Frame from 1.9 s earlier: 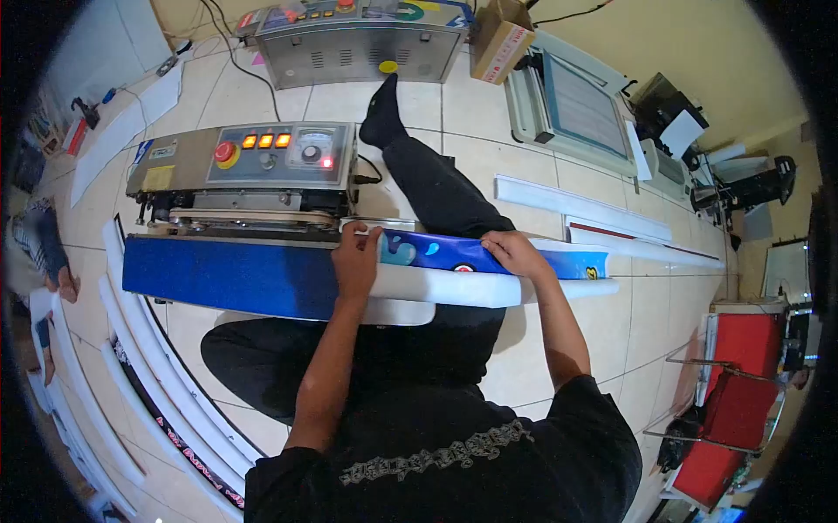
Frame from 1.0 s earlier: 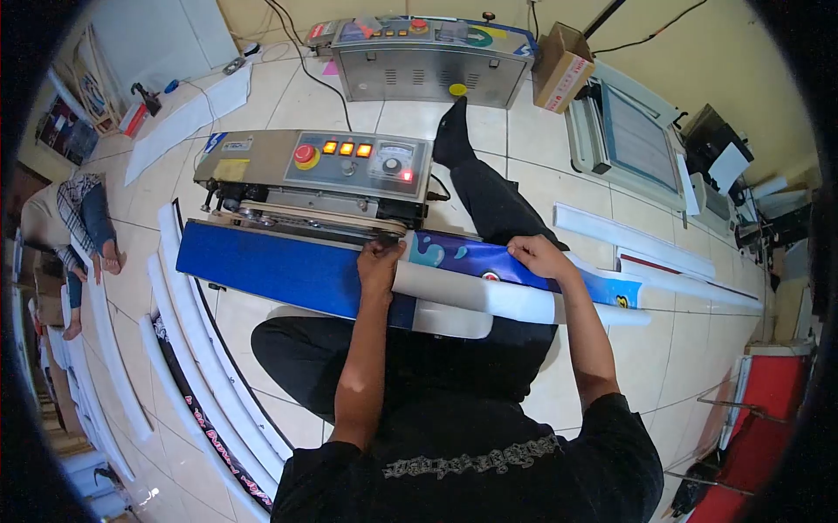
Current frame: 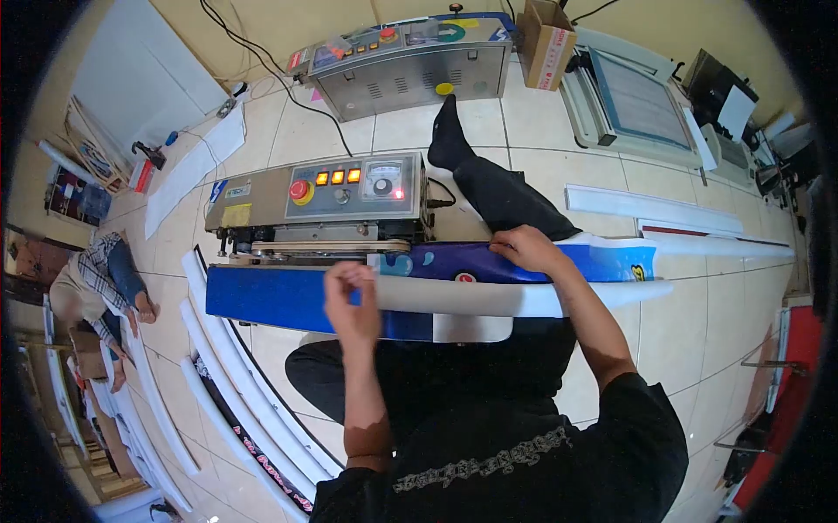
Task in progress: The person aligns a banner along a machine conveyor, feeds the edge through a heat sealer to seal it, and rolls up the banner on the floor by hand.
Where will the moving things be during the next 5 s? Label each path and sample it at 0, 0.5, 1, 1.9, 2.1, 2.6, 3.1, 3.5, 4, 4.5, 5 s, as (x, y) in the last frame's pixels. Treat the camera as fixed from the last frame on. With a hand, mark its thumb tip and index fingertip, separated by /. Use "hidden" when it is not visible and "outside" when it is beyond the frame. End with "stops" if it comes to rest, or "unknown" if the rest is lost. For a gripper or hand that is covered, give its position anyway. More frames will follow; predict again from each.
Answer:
blue printed banner with white back: (495, 278) (500, 280) (484, 284) (482, 287) (473, 287) (449, 289) (454, 287) (449, 287) (440, 288) (404, 290) (411, 290)
left hand: (363, 272)/(356, 265) (478, 282)/(471, 272) (454, 290)/(447, 285) (364, 279)/(328, 265) (358, 278)/(317, 269) (323, 275)/(296, 270) (310, 274)/(285, 270) (298, 275)/(274, 270) (287, 276)/(264, 270) (277, 275)/(256, 270) (266, 275)/(249, 270)
right hand: (494, 251)/(494, 248) (538, 253)/(535, 249) (526, 251)/(524, 246) (559, 252)/(557, 247) (563, 250)/(561, 248) (546, 243)/(546, 244) (570, 250)/(567, 246) (580, 250)/(578, 247) (607, 230)/(604, 232) (510, 255)/(506, 247) (564, 253)/(564, 249)

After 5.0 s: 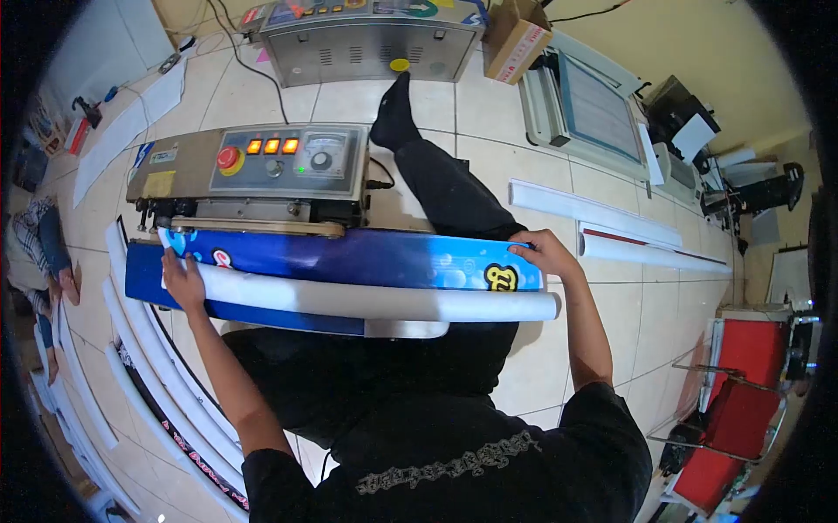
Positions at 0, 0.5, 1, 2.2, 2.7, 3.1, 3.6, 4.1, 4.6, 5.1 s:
blue printed banner with white back: (343, 280) (331, 279) (310, 280) (265, 272) (258, 270) (245, 270) (221, 270) (209, 269) (200, 273) (186, 273)
left hand: (187, 255)/(169, 248) (177, 253)/(161, 247) (167, 253)/(152, 247) (129, 224)/(131, 225) (124, 218)/(128, 222) (112, 222)/(115, 222) (114, 226)/(108, 222) (276, 290)/(272, 272) (342, 300)/(333, 290) (348, 320)/(326, 287)
right hand: (511, 251)/(510, 247) (527, 248)/(523, 246) (520, 242)/(517, 248) (488, 242)/(489, 247) (473, 242)/(473, 247) (465, 243)/(462, 244) (446, 243)/(444, 245) (425, 238)/(429, 241) (405, 236)/(407, 232) (394, 238)/(402, 226)

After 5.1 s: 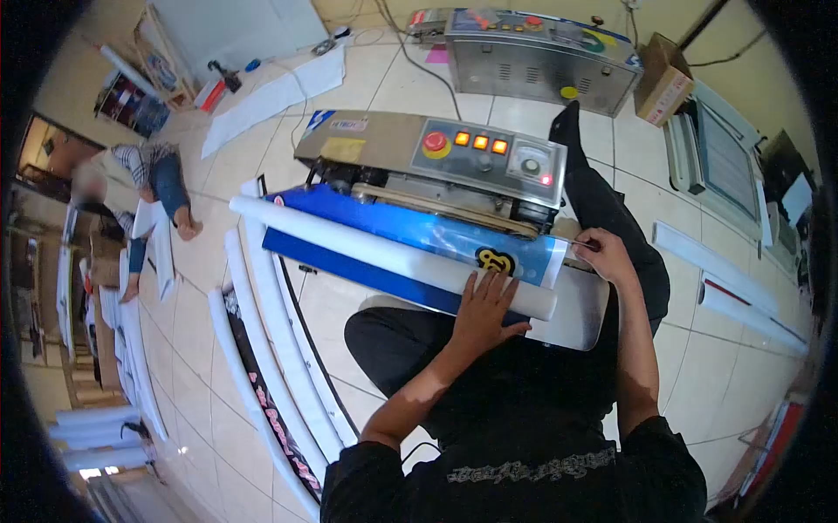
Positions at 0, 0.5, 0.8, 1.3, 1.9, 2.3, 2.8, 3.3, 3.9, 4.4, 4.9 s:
blue printed banner with white back: (364, 238) (363, 229) (354, 230) (341, 230) (315, 229) (292, 225) (293, 229) (280, 229) (272, 230) (258, 234) (249, 236)
left hand: (525, 315)/(517, 280) (514, 278)/(498, 261) (526, 285)/(509, 260) (504, 299)/(483, 270) (462, 285)/(446, 257) (339, 225)/(330, 224) (312, 223)/(300, 221) (297, 210)/(278, 199) (286, 207)/(269, 200) (330, 232)/(303, 221) (319, 240)/(302, 224)
right hand: (574, 251)/(580, 242) (575, 250)/(580, 246) (575, 249)/(579, 245) (575, 249)/(578, 247) (550, 275)/(550, 263) (446, 294)/(433, 269) (427, 295)/(407, 275) (412, 292)/(390, 272) (393, 286)/(369, 267) (375, 278)/(357, 261) (449, 320)/(432, 300)

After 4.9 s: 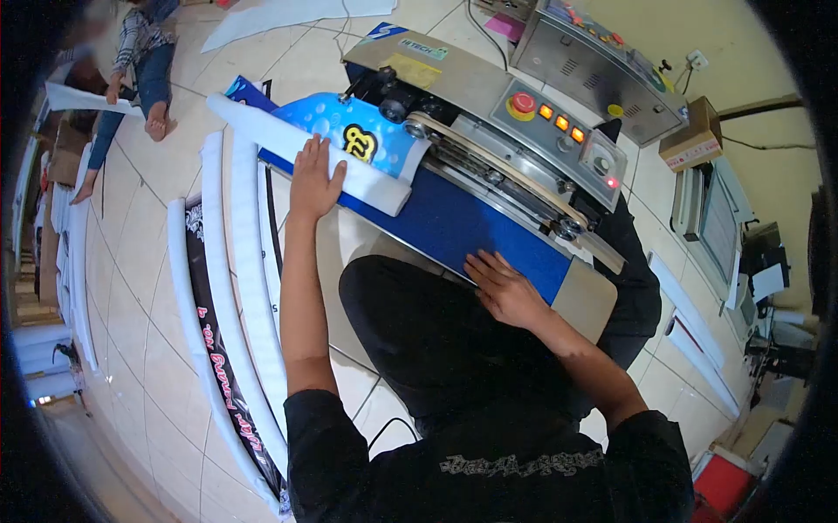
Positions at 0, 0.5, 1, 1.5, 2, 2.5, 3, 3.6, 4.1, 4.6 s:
blue printed banner with white back: (280, 127) (274, 124) (290, 107) (289, 94) (347, 297) (443, 479) outside (493, 504) (476, 503) (473, 497)
left hand: (342, 164)/(324, 139) (391, 182)/(359, 149) (365, 184)/(349, 152) (309, 188)/(299, 151) (344, 437)/(333, 423) (374, 298)/(368, 274) (344, 289)/(336, 269) (663, 493)/(687, 473) (703, 445)/(714, 435) (619, 521)/(622, 516)
right hand: (481, 292)/(469, 266) (493, 301)/(484, 276) (477, 294)/(468, 266) (463, 286)/(453, 264) (453, 277)/(446, 269) (574, 341)/(576, 327) (528, 493)/(522, 507) (534, 495)/(527, 511) (533, 500)/(525, 514) (459, 498)/(468, 518)

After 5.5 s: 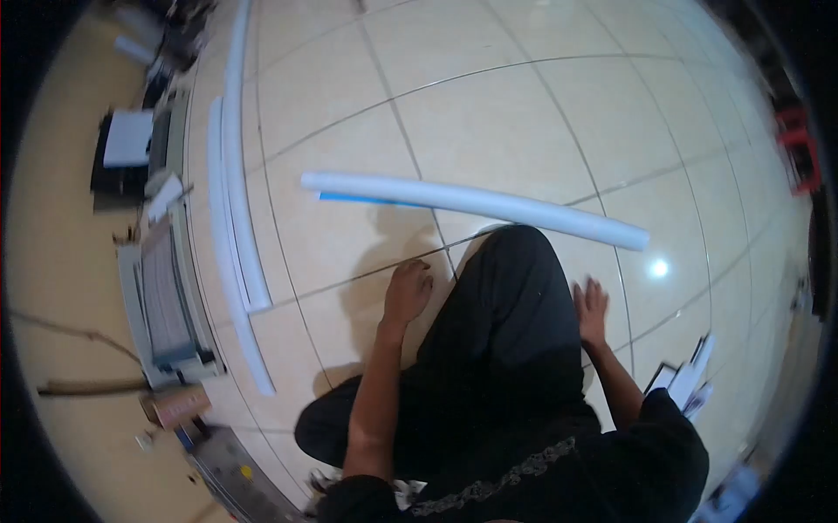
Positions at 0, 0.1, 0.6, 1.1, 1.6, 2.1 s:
left hand: (428, 279)/(426, 266) (435, 282)/(433, 267) (429, 311)/(410, 284) (496, 405)/(491, 384) (579, 341)/(559, 315) (510, 295)/(499, 274)
right hand: (568, 311)/(576, 285) (579, 355)/(593, 332) (589, 385)/(603, 363) (644, 407)/(659, 394) (633, 423)/(645, 407) (632, 421)/(645, 406)

